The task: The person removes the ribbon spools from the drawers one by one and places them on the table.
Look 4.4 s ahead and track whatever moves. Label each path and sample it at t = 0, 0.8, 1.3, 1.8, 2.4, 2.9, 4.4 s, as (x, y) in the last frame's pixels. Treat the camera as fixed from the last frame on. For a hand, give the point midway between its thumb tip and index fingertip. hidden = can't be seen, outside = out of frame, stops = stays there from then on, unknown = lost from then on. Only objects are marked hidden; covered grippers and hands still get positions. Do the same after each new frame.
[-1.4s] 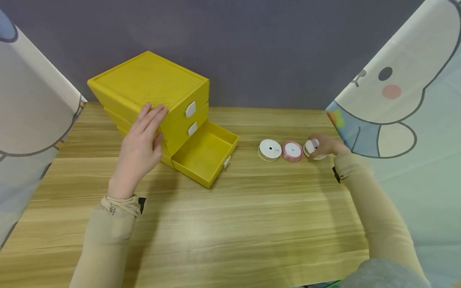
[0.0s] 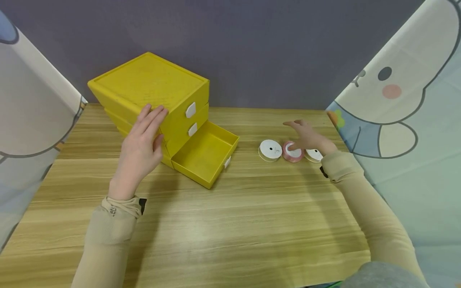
yellow plastic drawer with white handle: (206, 154) (206, 154) (206, 153) (203, 152) (197, 148) (192, 147) (189, 146)
right hand: (288, 136) (239, 163) (226, 169) (217, 165) (205, 155) (193, 149) (189, 146)

